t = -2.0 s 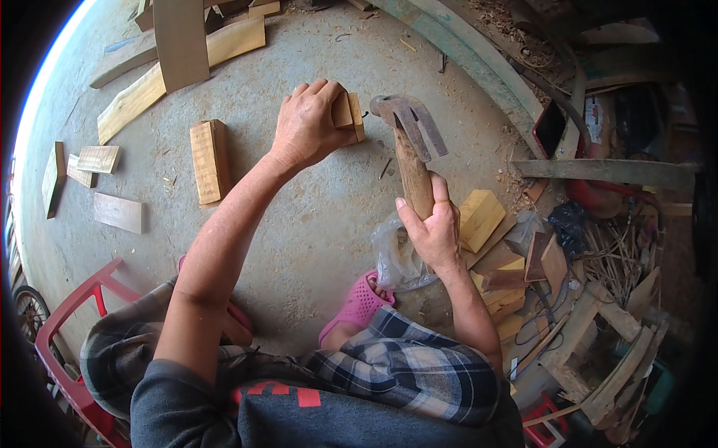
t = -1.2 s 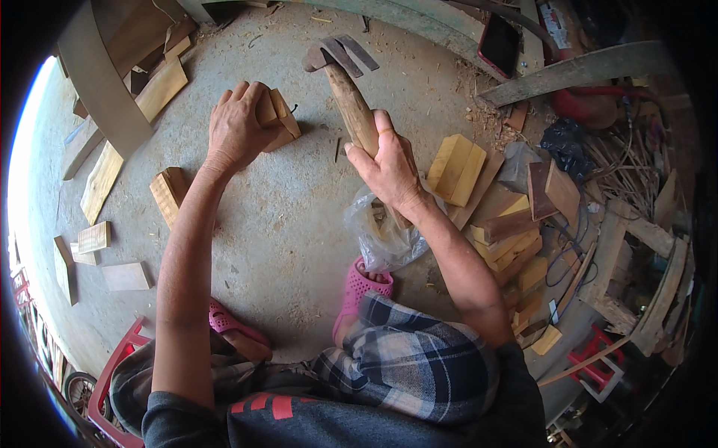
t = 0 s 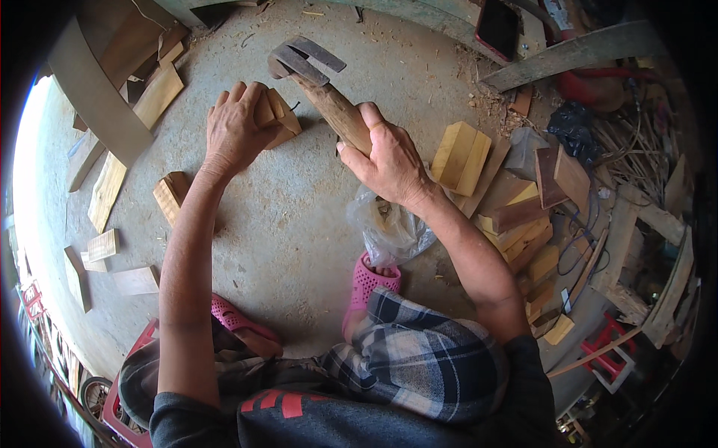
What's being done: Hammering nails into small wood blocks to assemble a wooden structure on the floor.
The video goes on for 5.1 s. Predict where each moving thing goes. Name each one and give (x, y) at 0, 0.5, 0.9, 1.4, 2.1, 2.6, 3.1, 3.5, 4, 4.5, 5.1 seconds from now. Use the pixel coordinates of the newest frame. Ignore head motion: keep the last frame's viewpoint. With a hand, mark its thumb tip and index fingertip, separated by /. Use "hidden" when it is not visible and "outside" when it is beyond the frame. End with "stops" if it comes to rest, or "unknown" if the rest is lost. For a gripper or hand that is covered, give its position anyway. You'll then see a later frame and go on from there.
claw hammer with wooden handle: (340, 115) (364, 125) (363, 123) (384, 151) (360, 131) (347, 137) (358, 123) (357, 127) (368, 143) (358, 171) (359, 211)
thick wood block with a protruding nail: (277, 118) (284, 118) (284, 117) (280, 118) (292, 128) (287, 130) (290, 132) (298, 150) (300, 146) (280, 142) (281, 147)
left hand: (272, 126)/(263, 93) (279, 129)/(272, 92) (280, 128)/(271, 93) (277, 144)/(250, 123) (291, 153)/(266, 134) (288, 153)/(262, 137) (291, 155)/(268, 136) (294, 168)/(275, 143) (295, 166)/(274, 139) (300, 163)/(268, 159) (240, 162)/(225, 154)
right hand: (348, 149)/(363, 125) (366, 150)/(383, 132) (365, 153)/(379, 132) (374, 171)/(382, 159) (344, 156)/(351, 135) (337, 168)/(343, 144) (356, 147)/(353, 114) (370, 156)/(359, 118) (363, 170)/(368, 137) (357, 193)/(359, 169) (362, 235)/(371, 212)

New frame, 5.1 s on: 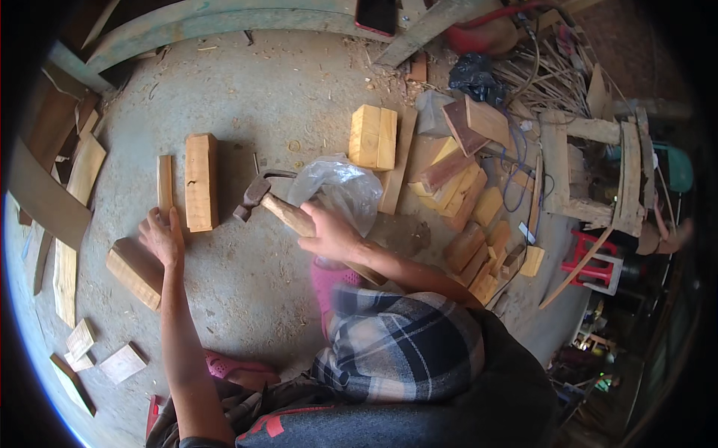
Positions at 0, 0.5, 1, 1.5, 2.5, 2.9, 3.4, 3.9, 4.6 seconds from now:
claw hammer with wooden handle: (292, 217) (299, 220) (302, 225) (302, 225) (298, 208) (298, 208) (301, 209) (306, 214) (299, 209)
flat reddish-brown wood piece: (445, 170) (446, 169) (447, 168) (437, 201) (311, 123) stops
small paddle-shaped wood piece: hidden hidden hidden hidden (82, 135) (82, 135) (82, 135) (88, 131) (181, 151)
left hand: (171, 211)/(155, 208) (145, 211)/(130, 201) (155, 215)/(143, 212) (217, 194)/(185, 183) (126, 250)/(120, 251) (120, 305)/(115, 304) (107, 140)/(94, 138) (96, 140)/(79, 144) (187, 172)/(174, 157)
right hand: (303, 239)/(304, 214) (313, 231)/(316, 210) (438, 162)/(473, 167) (430, 217)/(445, 203) (321, 222)/(324, 199) (311, 224)/(320, 201) (311, 227)/(321, 205) (316, 235)/(324, 204) (310, 224)/(317, 204)

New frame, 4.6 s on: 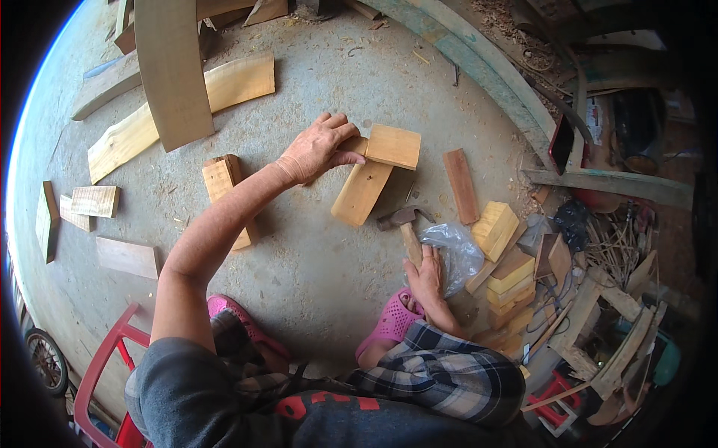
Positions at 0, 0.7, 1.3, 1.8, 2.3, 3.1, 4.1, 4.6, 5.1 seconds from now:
claw hammer with wooden handle: (413, 249) (441, 270) (420, 217) (390, 150) (410, 145) (396, 147) (383, 123) (431, 124) (399, 141)
thick wood block with a protruding nail: (361, 190) (361, 190) (361, 190) (361, 190) (361, 190) (361, 190) (361, 190) (386, 171) (365, 168)
small paddle-shaped wood piece: (385, 147) (353, 198) (350, 187) (363, 200) (364, 198) (370, 199) (364, 199) stops
left hand: (363, 160)/(351, 134) (326, 204)/(330, 173) (332, 198)/(346, 178) (339, 196)/(354, 175) (339, 196)/(352, 175) (341, 204)/(353, 178) (436, 101)/(404, 77) (453, 72)/(429, 63) (476, 112)/(459, 92)
right hand: (406, 262)/(421, 251) (429, 268)/(436, 249) (416, 222)/(415, 196) (420, 163)/(396, 144) (446, 158)/(422, 131) (438, 162)/(417, 143) (444, 70)/(442, 65) (349, 114)/(352, 118) (372, 126)/(371, 128)

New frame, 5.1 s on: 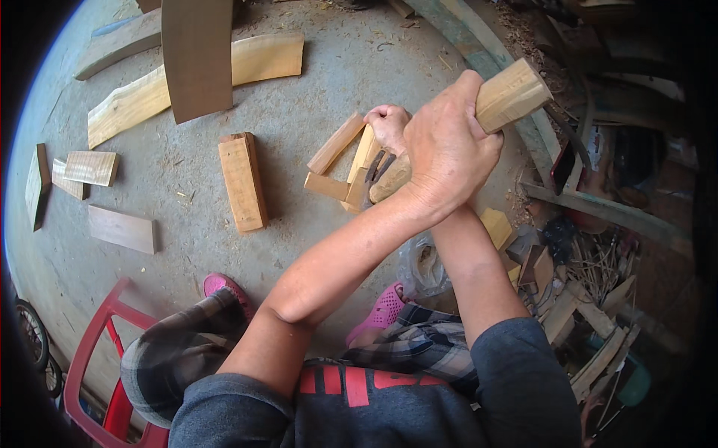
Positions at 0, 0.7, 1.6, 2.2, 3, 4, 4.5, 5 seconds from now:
claw hammer with wooden handle: (432, 151) (441, 176) (420, 172) (396, 151) (424, 146) (425, 182) (429, 166) (443, 177)
thick wood block with a protruding nail: (365, 160) (381, 174) (376, 177) (368, 155) (325, 164) (347, 169) (341, 168) (341, 163)
left hand: (490, 129)/(480, 110) (552, 177)/(531, 148) (527, 148)/(529, 127) (488, 83)/(477, 56) (495, 34)/(457, 35) (346, 124)/(334, 144) (352, 119)/(334, 137) (356, 117)/(334, 135)
right hand: (375, 120)/(373, 121) (400, 130)/(395, 137) (388, 124)/(384, 133) (359, 102)/(358, 113) (517, 25)/(422, 20) (300, 202)/(310, 180) (348, 136)/(350, 128) (409, 168)/(397, 153)

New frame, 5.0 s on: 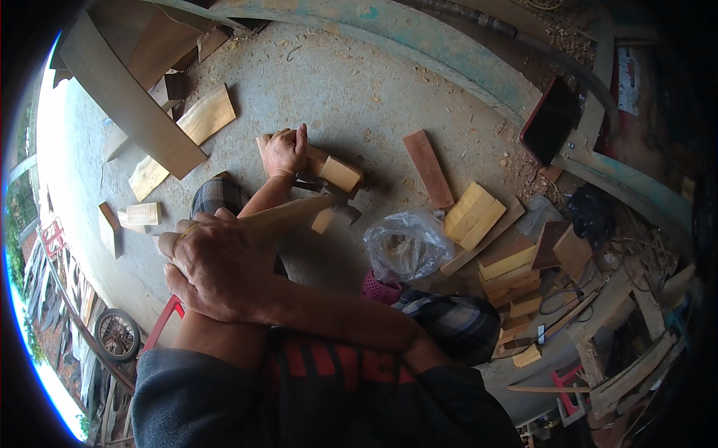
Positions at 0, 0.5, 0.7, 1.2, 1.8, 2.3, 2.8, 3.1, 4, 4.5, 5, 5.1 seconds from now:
claw hammer with wooden handle: (280, 217) (273, 227) (276, 264) (292, 275) (292, 252) (293, 262) (208, 240) (211, 265) (283, 239) (224, 269) (221, 262) (230, 261)
thick wood block with a protruding nail: (314, 164) (314, 171) (327, 183) (328, 193) (322, 194) (324, 190) (335, 176) (331, 177) (319, 180) (323, 176) (313, 181) (312, 180)
left hand: (304, 126)/(297, 143) (295, 138)/(298, 150) (300, 163)/(306, 172) (306, 179)/(309, 190) (303, 176)/(300, 191) (306, 171)/(305, 184) (317, 137)/(319, 149) (316, 147)/(317, 156) (304, 156)/(301, 170) (315, 141)/(314, 151) (323, 151)/(321, 137) (329, 161)/(321, 140)
right hand: (168, 268)/(174, 255) (184, 267)/(192, 256) (225, 315)/(230, 303) (236, 335)/(251, 334) (218, 330)/(228, 328) (227, 331)/(232, 327) (171, 208)/(197, 216) (204, 270)/(212, 265) (210, 317)/(208, 311) (198, 278)/(206, 277) (181, 243)/(209, 244) (182, 235)/(216, 239)

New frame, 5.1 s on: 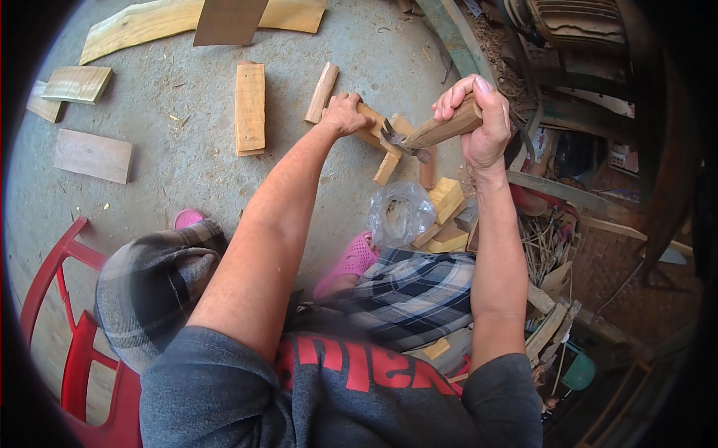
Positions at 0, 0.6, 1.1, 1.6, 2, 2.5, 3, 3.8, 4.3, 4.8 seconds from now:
claw hammer with wooden handle: (438, 129) (394, 130) (468, 167) (443, 235) (435, 269) (403, 286) (410, 279) (409, 204) (418, 160) (411, 151)
thick wood block with a protruding nail: (372, 125) (360, 133) (390, 136) (392, 138) (408, 143) (408, 143) (408, 143) (375, 131) (381, 128) (389, 127)
small paddle-shaped wood piece: (390, 159) (390, 159) (390, 159) (390, 159) (390, 159) (430, 186) (367, 174) stops
left hand: (374, 121)/(359, 102) (355, 142)/(355, 114) (363, 144)/(367, 117) (356, 145)/(359, 118) (373, 155)/(387, 126) (407, 183)/(416, 174) (358, 159)/(372, 123) (357, 108)/(348, 89) (360, 107)/(347, 82) (364, 111)/(352, 84)
right hand: (481, 79)/(455, 102) (387, 108)/(393, 131) (486, 98)/(472, 119) (478, 200)/(466, 210) (481, 268)/(472, 269) (405, 309)/(405, 303) (398, 281)/(409, 272) (400, 198)/(401, 186) (411, 151)/(412, 139) (406, 138)/(409, 125)

